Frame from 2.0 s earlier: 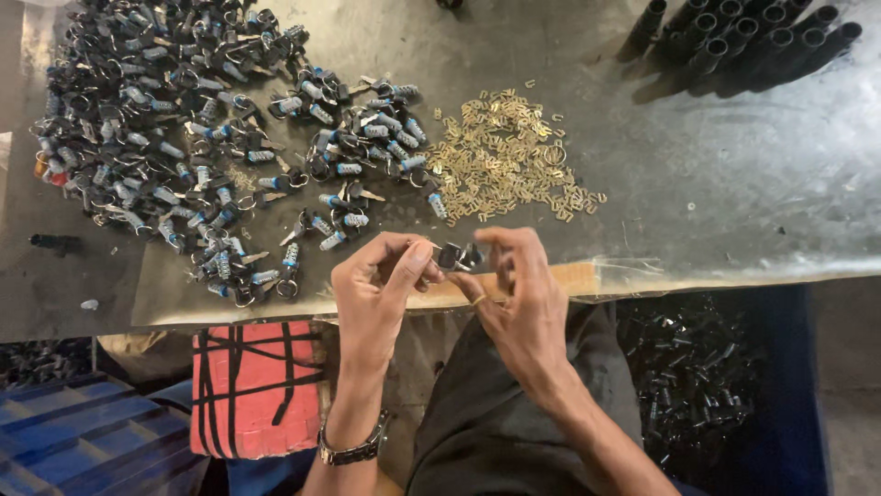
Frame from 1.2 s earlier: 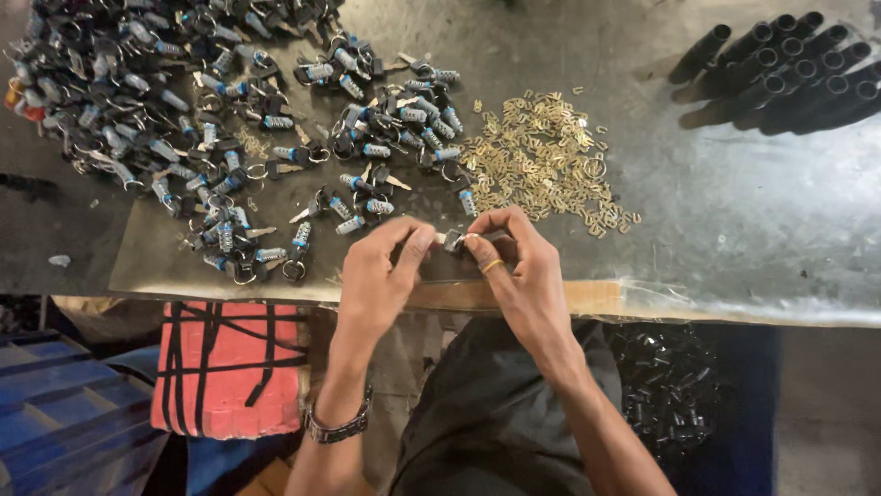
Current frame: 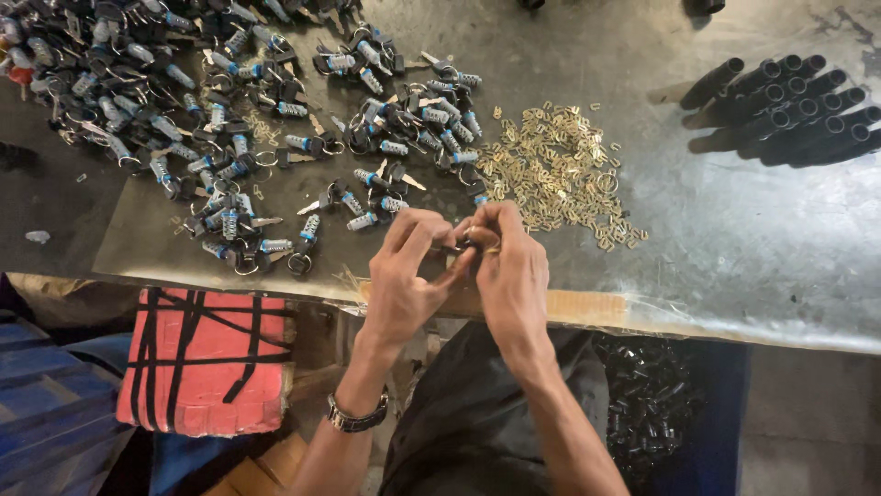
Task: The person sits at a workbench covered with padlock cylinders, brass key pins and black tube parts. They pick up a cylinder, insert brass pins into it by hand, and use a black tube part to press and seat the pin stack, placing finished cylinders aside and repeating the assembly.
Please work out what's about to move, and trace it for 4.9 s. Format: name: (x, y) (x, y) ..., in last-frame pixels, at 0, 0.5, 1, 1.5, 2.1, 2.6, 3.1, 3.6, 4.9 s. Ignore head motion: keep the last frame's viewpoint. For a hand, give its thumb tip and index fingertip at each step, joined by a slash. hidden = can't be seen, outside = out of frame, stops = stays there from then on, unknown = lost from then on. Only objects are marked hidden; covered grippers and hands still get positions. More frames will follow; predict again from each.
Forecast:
lock cylinder with keys: (469, 242) (463, 233) (466, 245) (462, 242) (459, 241) (455, 233) (462, 229) (490, 207) (633, 385)
lock cylinder with keys: (446, 249) (438, 239) (434, 246) (436, 245) (434, 240) (424, 234) (436, 242) (440, 223) (448, 230)
left hand: (468, 252)/(449, 236) (453, 243)/(435, 224) (453, 242)/(437, 212) (447, 248)/(435, 230) (429, 245)/(431, 217) (428, 245)/(429, 212) (449, 249)/(428, 234) (439, 233)/(419, 215) (587, 308)/(603, 239)
right hand: (490, 239)/(482, 221) (478, 222)/(480, 212) (474, 232)/(476, 221) (485, 237)/(472, 216) (486, 234)/(467, 214) (482, 233)/(468, 203) (476, 228)/(466, 205) (492, 187)/(492, 175) (619, 394)/(625, 376)

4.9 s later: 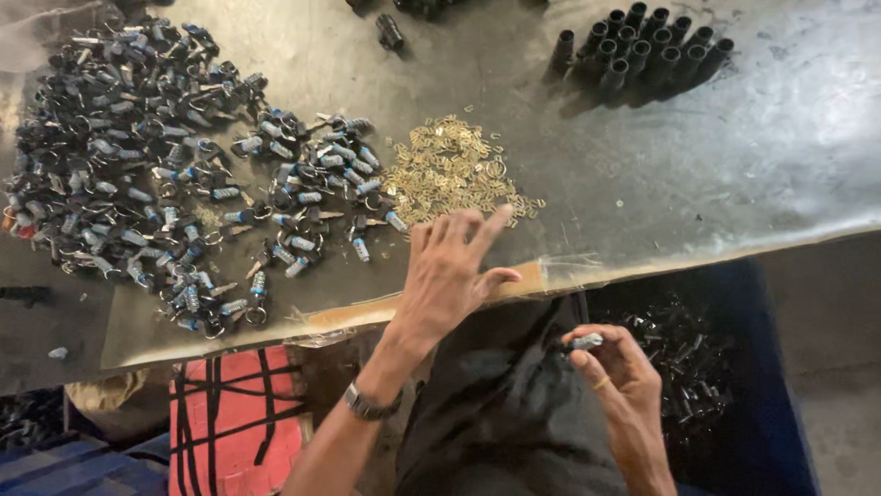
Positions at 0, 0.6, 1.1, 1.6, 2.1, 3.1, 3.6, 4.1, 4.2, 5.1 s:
lock cylinder with keys: (586, 342) (577, 346) (568, 338) (544, 345) (532, 361) (526, 365) (528, 362) (530, 363) (531, 371) (447, 349)
black tube housing: (560, 55) (560, 55) (560, 55) (560, 55) (560, 55) (560, 55) (560, 55) (560, 55) (560, 55) (569, 77)
left hand: (512, 281)/(498, 216) (483, 320)/(473, 266) (518, 354)/(510, 347) (493, 347)/(504, 333) (485, 352)/(490, 340) (502, 362)/(503, 348) (512, 363)/(506, 351) (514, 361)/(510, 350) (519, 375)/(520, 354) (450, 350)/(460, 339)
right hand: (575, 354)/(579, 336) (570, 358)/(569, 342) (574, 351)/(561, 343) (549, 358)/(536, 349) (538, 374)/(527, 364) (535, 378)/(525, 373) (533, 375)/(527, 371) (534, 381)/(532, 376) (534, 384)/(536, 377) (569, 93)/(591, 63)

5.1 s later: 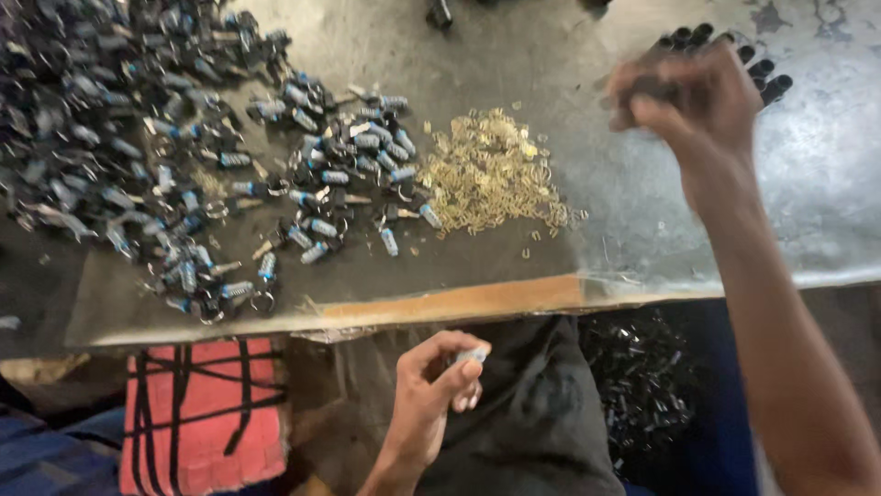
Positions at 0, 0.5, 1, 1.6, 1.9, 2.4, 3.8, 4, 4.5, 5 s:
lock cylinder with keys: (472, 357) (537, 383) (571, 406) (579, 403) hidden hidden hidden hidden hidden hidden
lock cylinder with keys: (388, 241) (388, 241) (388, 241) (388, 241) (385, 237) hidden (558, 390) (554, 390) (547, 422) (511, 378)
black tube housing: (647, 94) (616, 411) (600, 418) (592, 406) hidden hidden hidden hidden hidden hidden
left hand: (477, 359)/(485, 348) (515, 379)/(530, 420) (556, 408)/(538, 429) (578, 433)/(568, 418) (411, 268)/(409, 243) (483, 360)/(489, 340) (551, 391)/(553, 379) (549, 396)/(551, 380) (555, 426)/(562, 404) (509, 378)/(512, 379)
right hand: (646, 110)/(674, 82) (653, 412)/(629, 393) (623, 404)/(617, 398) (602, 388)/(598, 401) (673, 395)/(680, 382) (496, 367)/(502, 325) (571, 406)/(538, 406) (562, 406)/(537, 403) (557, 438)/(550, 428) (650, 102)/(688, 89)

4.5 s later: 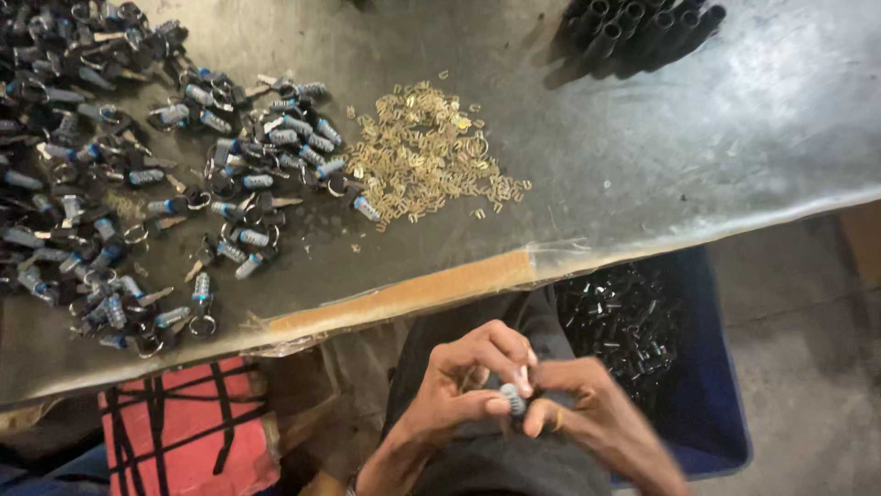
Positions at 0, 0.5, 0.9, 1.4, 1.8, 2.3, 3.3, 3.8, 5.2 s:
lock cylinder with keys: (512, 400) (474, 360) (486, 322) (497, 371) (543, 381) (549, 394) hidden hidden hidden
lock cylinder with keys: (366, 208) (366, 208) (366, 208) (366, 208) (366, 208) (366, 208) (345, 203) (501, 322) (527, 341)
black tube housing: (600, 45) (610, 42) (653, 252) (592, 378) (581, 387) (576, 391) hidden hidden hidden
left hand: (510, 408)/(519, 384) (469, 362)/(474, 362) (464, 337)/(498, 308) (466, 366)/(488, 409) (519, 385)/(533, 425) (524, 414)/(505, 411) (343, 214)/(343, 190) (391, 257)/(376, 212) (487, 364)/(486, 355)
right hand: (527, 411)/(520, 402) (585, 49)/(622, 30) (650, 245)/(683, 218) (637, 375)/(621, 363) (621, 373)/(614, 367) (574, 373)/(584, 377) (550, 341)/(550, 325) (478, 331)/(461, 326) (537, 347)/(514, 341)

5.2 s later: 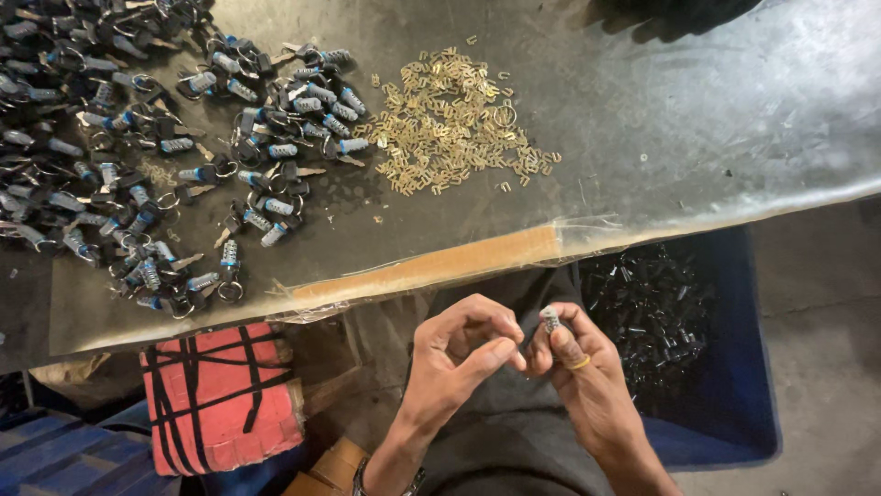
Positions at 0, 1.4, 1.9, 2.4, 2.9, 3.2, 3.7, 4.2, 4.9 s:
lock cylinder with keys: (551, 321) (545, 331) (541, 332) (498, 355) (482, 329) (517, 316) (539, 355) (562, 375) hidden
black tube housing: hidden hidden hidden hidden outside (737, 287) (593, 371) (593, 374) hidden
left hand: (508, 342)/(508, 332) (526, 329)/(520, 321) (528, 334)/(525, 326) (491, 360)/(500, 351) (488, 331)/(503, 320) (493, 324)/(525, 296) (520, 365)/(538, 398) (540, 390)/(523, 386) (560, 336)/(555, 295)
right hand: (561, 327)/(537, 320) (551, 343)/(526, 345) (548, 348)/(528, 347) (653, 280)/(644, 285) outside (766, 315)/(736, 275) (630, 351)/(606, 355) (612, 354)/(605, 366) (694, 326)/(700, 317)

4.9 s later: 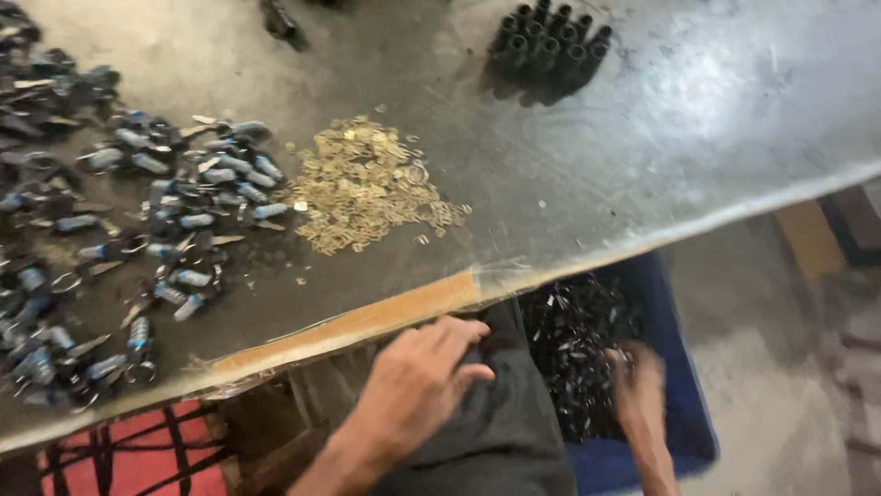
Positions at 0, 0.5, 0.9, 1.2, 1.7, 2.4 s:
bunch of black tube housings: (548, 50) (548, 50) (558, 47) (546, 122) (526, 170) (526, 170)
left hand: (485, 376)/(477, 337) outside unknown
right hand: (616, 346)/(622, 337) outside outside (641, 21)/(541, 24) (659, 93)/(564, 72) (469, 368)/(459, 351)

